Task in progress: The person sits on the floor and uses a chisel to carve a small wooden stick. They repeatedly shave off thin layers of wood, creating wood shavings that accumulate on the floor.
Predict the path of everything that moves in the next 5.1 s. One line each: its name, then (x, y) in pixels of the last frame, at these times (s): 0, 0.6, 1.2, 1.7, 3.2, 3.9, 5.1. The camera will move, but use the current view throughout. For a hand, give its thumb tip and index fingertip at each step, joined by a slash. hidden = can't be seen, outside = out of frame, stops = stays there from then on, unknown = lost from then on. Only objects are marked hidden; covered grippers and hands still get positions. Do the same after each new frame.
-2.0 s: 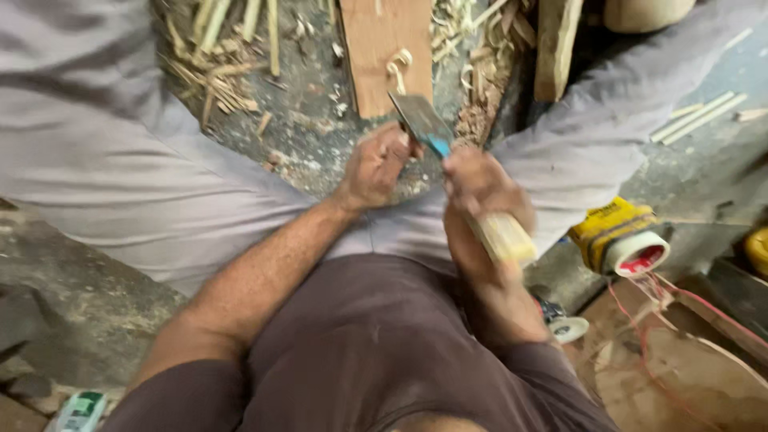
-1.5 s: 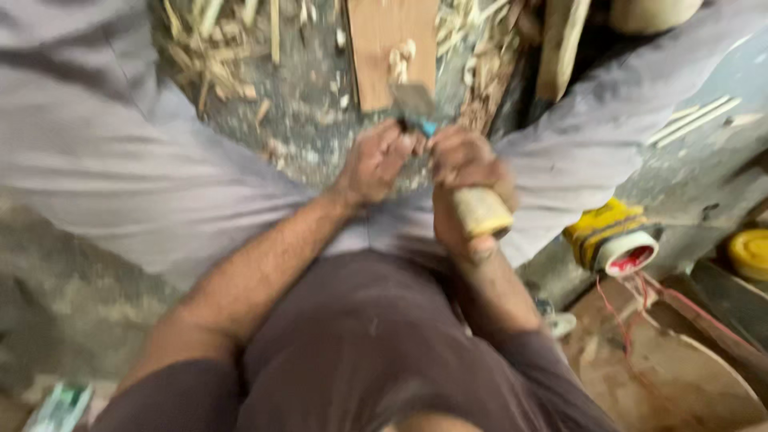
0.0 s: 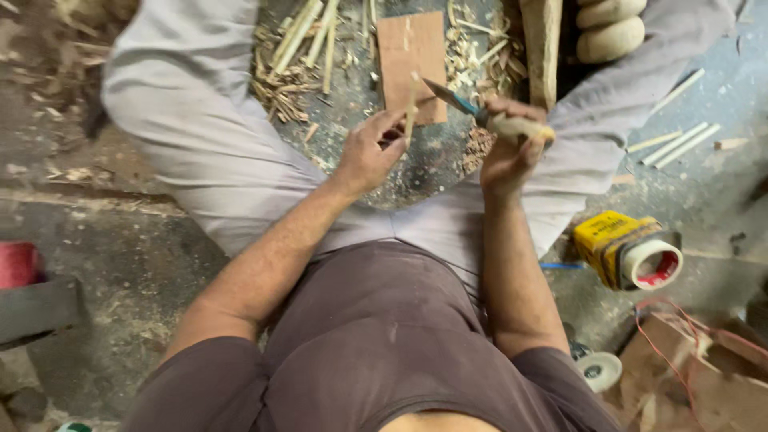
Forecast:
wide chisel with blue neck and wooden handle: (482, 114) (493, 98) (470, 167) (461, 160) (447, 146) (442, 133) (493, 107)
thin pale wooden stick: (412, 110) (413, 101) (421, 127) (422, 123) (424, 138) (431, 104) (432, 128)
left hand: (405, 138)/(409, 108) (416, 131)/(418, 107) (424, 163)/(417, 173) (422, 156)/(421, 171) (432, 166)/(422, 180) (433, 160)/(431, 165) (436, 151)/(434, 166)
right hand: (537, 137)/(514, 113) (563, 119)/(529, 99) (531, 255)/(500, 210) (470, 232)/(466, 203) (444, 163)/(454, 156) (464, 191)/(454, 160) (564, 135)/(533, 115)

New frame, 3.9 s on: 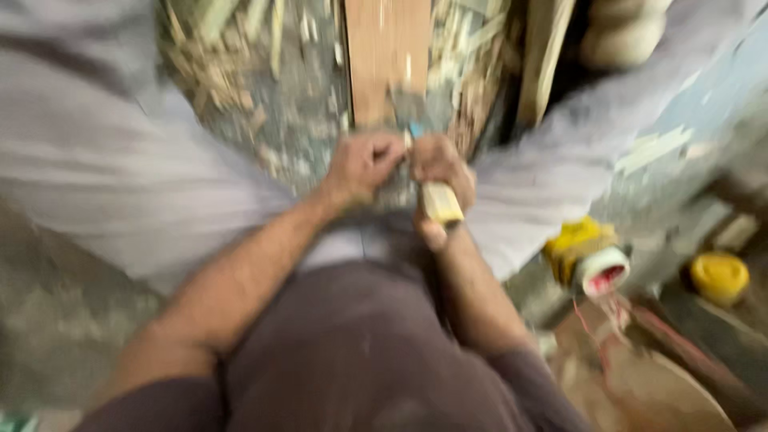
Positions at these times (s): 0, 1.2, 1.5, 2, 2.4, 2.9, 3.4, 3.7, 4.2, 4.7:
wide chisel with blue neck and wooden handle: (421, 144) (484, 125) (437, 227) (417, 147) (493, 91) (438, 144) (454, 139) (458, 135) (468, 137) (485, 133)
thin pale wooden stick: (408, 84) (407, 113) (405, 113) (402, 125) (395, 102) (397, 16) outside (323, 31) (347, 81) (377, 115)
left hand: (405, 154)/(402, 155) (410, 144)/(406, 155) (403, 147)/(413, 152) (406, 151)/(397, 154) (392, 139)/(398, 124) (406, 92)/(414, 60) (398, 37)/outside (344, 58)/outside (323, 75)/(319, 59) (364, 144)/(361, 139)
right hand: (441, 222)/(431, 173) (559, 177)/(528, 140) (470, 332)/(452, 266) (421, 227)/(417, 177) (573, 121)/(539, 84) (445, 184)/(437, 141) (473, 178)/(456, 134) (497, 181)/(474, 134) (517, 182)/(498, 139) (553, 184)/(527, 147)

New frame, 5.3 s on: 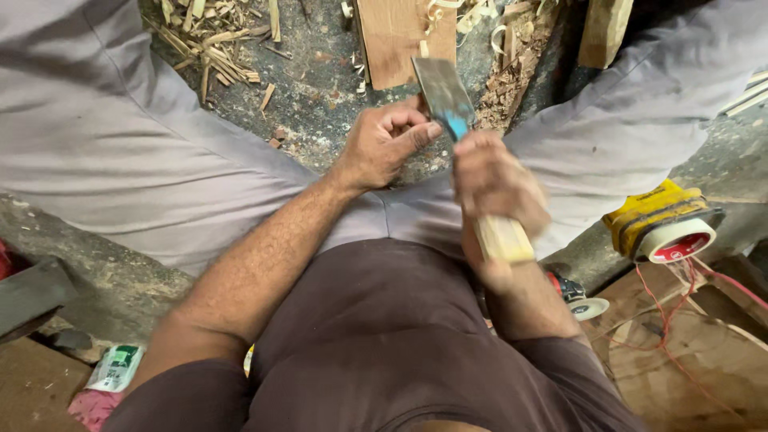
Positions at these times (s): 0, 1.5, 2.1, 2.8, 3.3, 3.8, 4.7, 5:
wide chisel with blue neck and wooden handle: (467, 146) (568, 143) (488, 174) (531, 2) (426, 116) (412, 117) (487, 92) (491, 89)
thin pale wooden stick: (428, 96) (434, 70) (438, 58) (438, 71) outside hidden hidden hidden
left hand: (433, 131)/(431, 139) (435, 126)/(441, 112) (441, 127)/(424, 136) (428, 136)/(431, 121) outside outside outside outside
right hand: (486, 256)/(467, 198) (664, 237)/(626, 173) (528, 299)/(503, 230) (731, 4)/(634, 9) (380, 193)/(398, 152) (366, 181)/(382, 133) (534, 166)/(516, 104) (554, 157)/(528, 94)

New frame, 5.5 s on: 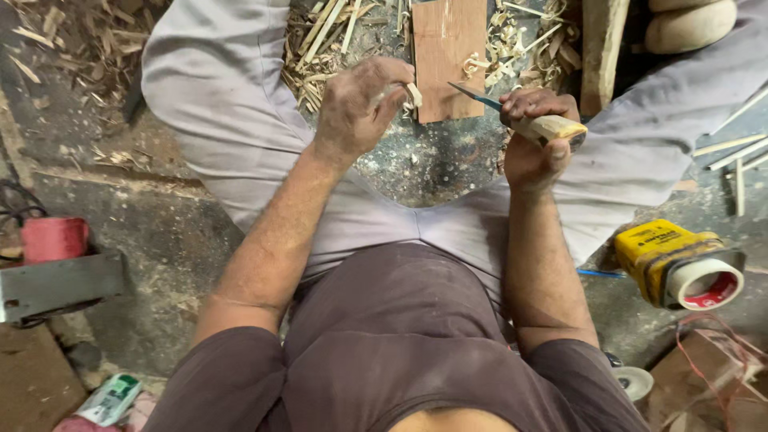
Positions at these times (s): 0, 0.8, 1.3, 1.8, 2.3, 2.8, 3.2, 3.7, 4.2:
wide chisel with blue neck and wooden handle: (510, 110) (510, 112) (542, 123) (531, 157) (480, 149) (478, 147) (495, 94) (481, 147) (460, 116)
thin pale wooden stick: (412, 91) (421, 83) (443, 110) (443, 122) (446, 109) (449, 114) (451, 118) (446, 104) (449, 130)
left hand: (409, 86)/(410, 73) (417, 83)/(418, 67) (448, 133)/(437, 100) (448, 155)/(450, 126) (453, 146)/(453, 160) (453, 148)/(445, 161) (458, 147)/(462, 155) (451, 148)/(443, 162) (452, 143)/(450, 154)
right hand: (557, 146)/(535, 113) (557, 146)/(535, 113) (616, 176)/(579, 135) (606, 253)/(569, 193) (517, 208)/(504, 195) (511, 207)/(490, 172) (545, 162)/(512, 128) (525, 244)/(500, 199) (491, 185)/(473, 146)

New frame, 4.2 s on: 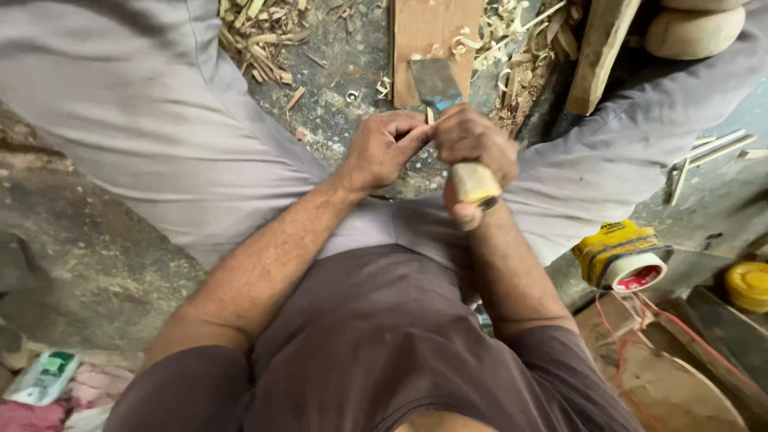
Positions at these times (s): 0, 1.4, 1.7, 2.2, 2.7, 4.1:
wide chisel with blue neck and wooden handle: (452, 122) (481, 90) (483, 138) (445, 121) (467, 176) (473, 191)
thin pale wooden stick: (428, 110) (429, 103) (430, 105) (427, 114) (424, 83) (419, 86)
left hand: (431, 129)/(426, 137) (432, 139)/(430, 149) (434, 129)/(441, 144) (428, 131)/(429, 145) (424, 129)/(436, 143) (424, 133)/(432, 139)
right hand: (483, 215)/(462, 154) (538, 145)/(512, 104) (570, 223)/(532, 169) (482, 200)/(470, 153) (500, 244)/(489, 198) (510, 265)/(496, 245)

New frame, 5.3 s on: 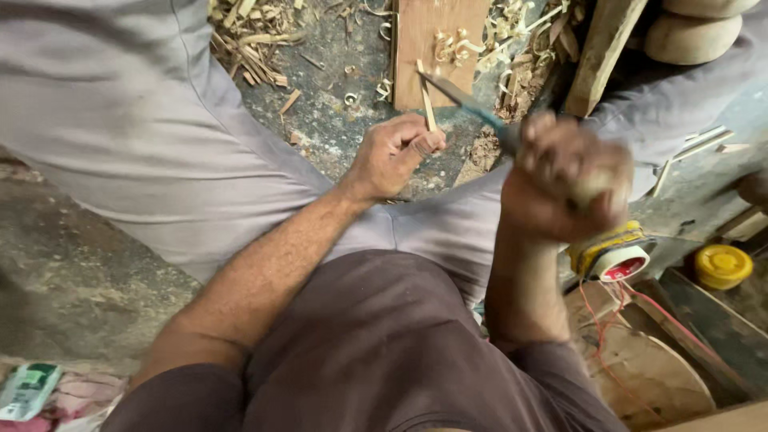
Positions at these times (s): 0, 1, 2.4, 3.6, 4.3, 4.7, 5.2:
wide chisel with blue neck and wooden handle: (512, 134) (485, 189) (457, 159) (485, 149) (471, 134) (473, 157) (517, 94)
thin pale wooden stick: (427, 100) (427, 86) (426, 109) (429, 95) (431, 103) (426, 78) (429, 95)
left hand: (437, 140)/(438, 150) (433, 140)/(426, 156) (433, 144)/(422, 158) (436, 125)/(424, 135) (431, 136)/(427, 142) (433, 142)/(427, 156) (430, 128)/(429, 118)
right hand: (612, 208)/(567, 199) (563, 274)/(541, 255) (484, 257)/(471, 222) (541, 234)/(512, 189) (475, 161)/(490, 141) (506, 279)/(483, 219) (605, 160)/(560, 117)

